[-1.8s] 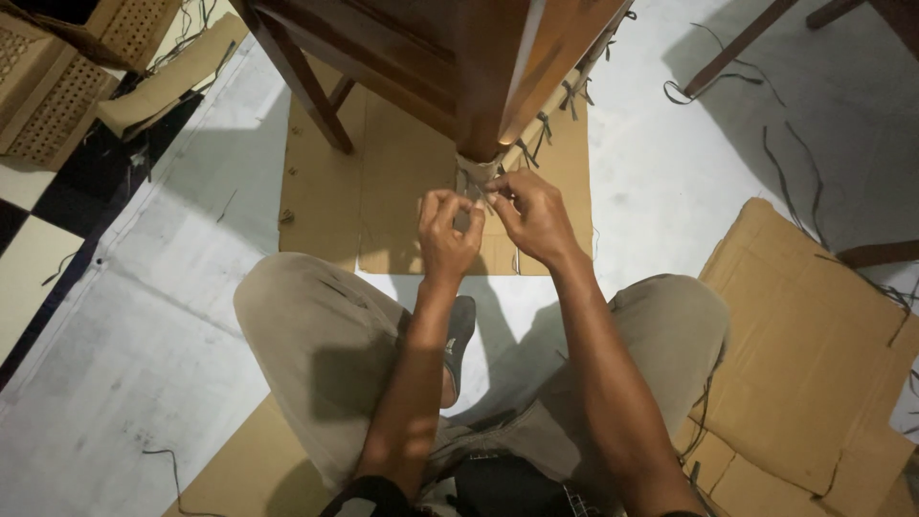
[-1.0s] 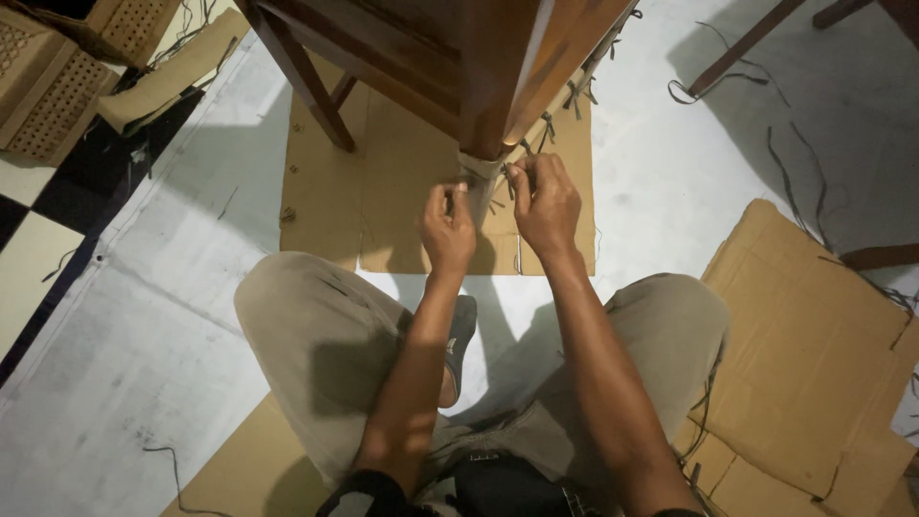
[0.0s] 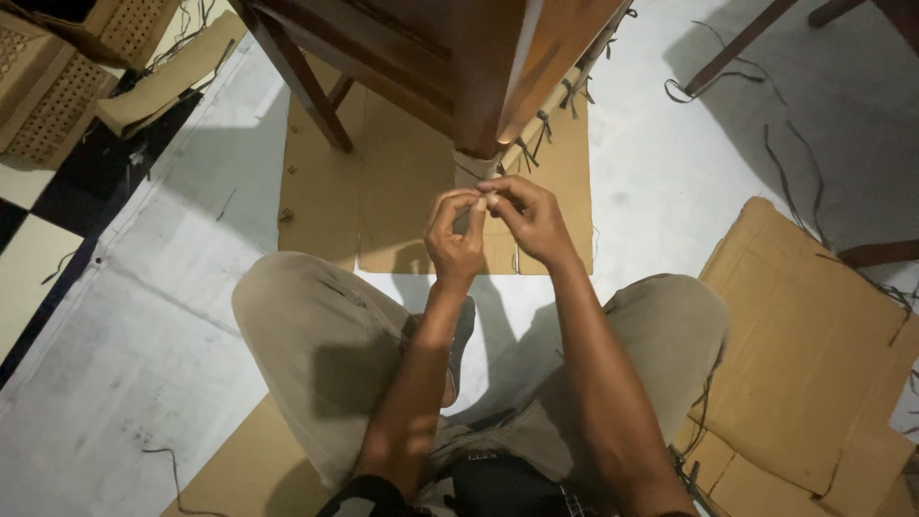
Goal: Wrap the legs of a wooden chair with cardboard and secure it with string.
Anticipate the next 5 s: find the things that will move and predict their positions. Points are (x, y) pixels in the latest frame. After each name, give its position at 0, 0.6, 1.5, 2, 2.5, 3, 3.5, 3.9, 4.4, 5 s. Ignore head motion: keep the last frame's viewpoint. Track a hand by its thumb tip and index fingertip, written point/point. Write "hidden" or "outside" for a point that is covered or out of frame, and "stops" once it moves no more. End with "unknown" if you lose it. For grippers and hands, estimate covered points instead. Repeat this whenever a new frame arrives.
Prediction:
left hand: (481, 199)/(480, 204) (473, 197)/(477, 179) (474, 191)/(480, 186) (476, 191)/(479, 190) (476, 191)/(479, 187) (480, 196)/(481, 188) (472, 195)/(475, 188) (468, 192)/(461, 186) (469, 191)/(467, 187) (501, 220)/(498, 212)
right hand: (489, 198)/(480, 184) (487, 192)/(482, 187) (490, 193)/(484, 185) (492, 190)/(493, 189) (488, 192)/(483, 186) (489, 197)/(487, 189) (488, 198)/(486, 193) (516, 183)/(514, 178) (524, 179)/(524, 179) (542, 204)/(540, 199)

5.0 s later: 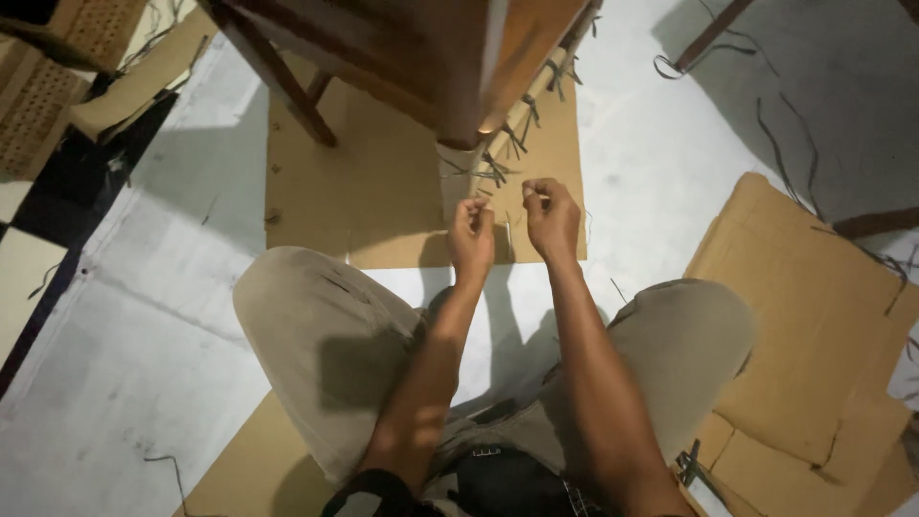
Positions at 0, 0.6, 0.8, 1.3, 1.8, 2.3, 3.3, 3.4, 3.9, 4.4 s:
black string: hidden (697, 334) (697, 334) (696, 347) (666, 307) (594, 275) (540, 226) (540, 227) (547, 219) (528, 206)
left hand: (490, 212)/(487, 205) (562, 283)/(560, 285) (579, 308)/(578, 307) (589, 330)/(589, 329) (616, 320)/(614, 319) (592, 278)/(590, 279) (510, 204)/(502, 199) (516, 204)/(505, 199) (511, 219)/(510, 216) (485, 215)/(486, 221)
right hand: (530, 193)/(528, 188) (569, 280)/(567, 275) (596, 310)/(597, 307) (667, 375)/(678, 376) (646, 334)/(647, 325) (594, 296)/(593, 285) (542, 237)/(541, 229) (541, 236)/(540, 227) (548, 225)/(546, 214) (517, 188)/(512, 176)

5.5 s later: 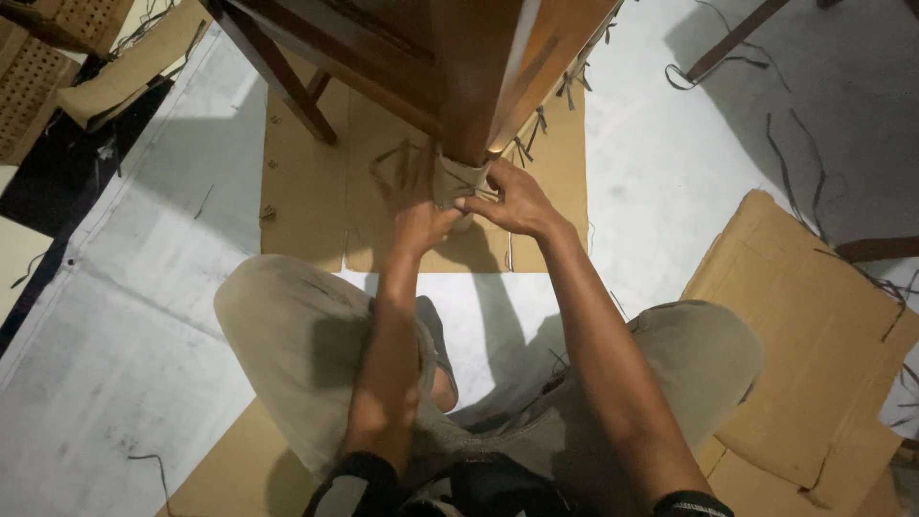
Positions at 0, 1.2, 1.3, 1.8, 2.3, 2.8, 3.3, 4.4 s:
black string: (438, 155) (476, 182) (476, 182) (475, 185) (474, 188) (479, 190) stops
left hand: (479, 197)/(433, 137) (474, 194)/(466, 195) (475, 193)/(465, 192) (475, 196)/(473, 196) (462, 210)/(454, 196) (475, 214)/(473, 216) (479, 224)/(479, 220) (476, 214)/(476, 207)
right hand: (459, 201)/(474, 182) (490, 198)/(486, 198) (487, 200)/(484, 197) (483, 205)/(480, 201) (479, 206)/(481, 203) (478, 204)/(479, 205) (476, 200)/(484, 200) (494, 218)/(490, 209)

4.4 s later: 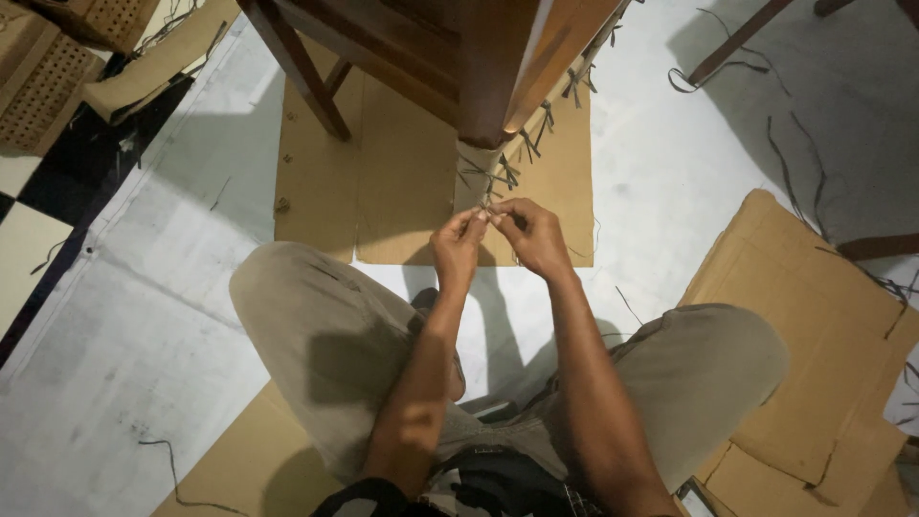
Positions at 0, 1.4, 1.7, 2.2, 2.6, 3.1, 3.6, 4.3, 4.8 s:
left hand: (480, 218)/(480, 211) (481, 223)/(482, 216) (477, 224)/(478, 221) (449, 201)/(468, 199) (463, 205)/(470, 203) (476, 222)/(472, 213) (462, 219)/(458, 216) (463, 223)/(461, 220) (464, 225)/(465, 222)
right hand: (498, 223)/(494, 213) (494, 219)/(487, 212) (487, 222)/(480, 214) (482, 215)/(481, 213) (481, 215)/(479, 209) (486, 221)/(480, 214) (497, 200)/(500, 196) (497, 190)/(504, 184) (494, 204)/(495, 200)

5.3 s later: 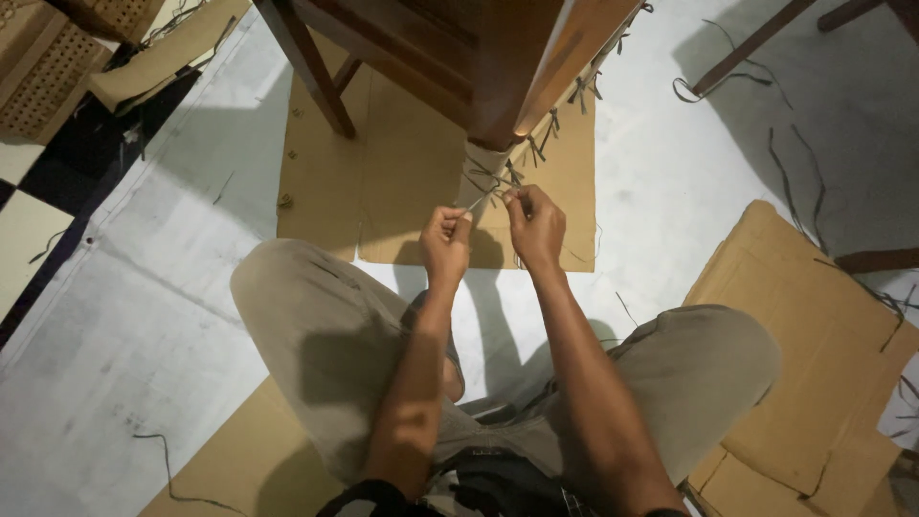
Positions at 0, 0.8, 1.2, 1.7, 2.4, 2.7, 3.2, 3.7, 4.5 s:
left hand: (466, 222)/(466, 216) (490, 232)/(490, 225) (487, 224)/(482, 211) (476, 228)/(483, 215) (482, 213)/(489, 212) (484, 205)/(488, 211) (489, 208)/(490, 208) (486, 209)/(487, 210) (486, 216)/(485, 204)
right hand: (507, 200)/(511, 198) (495, 213)/(490, 213) (493, 212)/(492, 211) (498, 212)/(494, 205) (498, 210)/(495, 204) (499, 210)/(493, 203) (497, 208)/(497, 204) (496, 212)/(490, 207) (496, 212)/(489, 207)

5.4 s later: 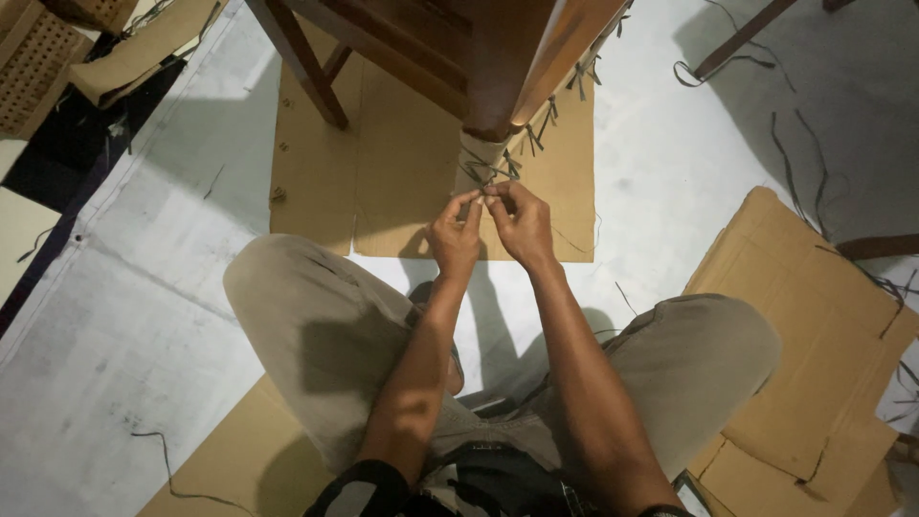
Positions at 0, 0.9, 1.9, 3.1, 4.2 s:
bent black string: hidden hidden hidden (711, 327) (583, 248)
left hand: (478, 204)/(479, 196) (479, 199)/(477, 194) (489, 208)/(487, 204) (576, 315)/(575, 319) (589, 274)/(595, 271)
right hand: (492, 201)/(488, 192) (505, 186)/(516, 176) (537, 178)/(542, 166) (603, 315)/(605, 314) (579, 298)/(579, 291)

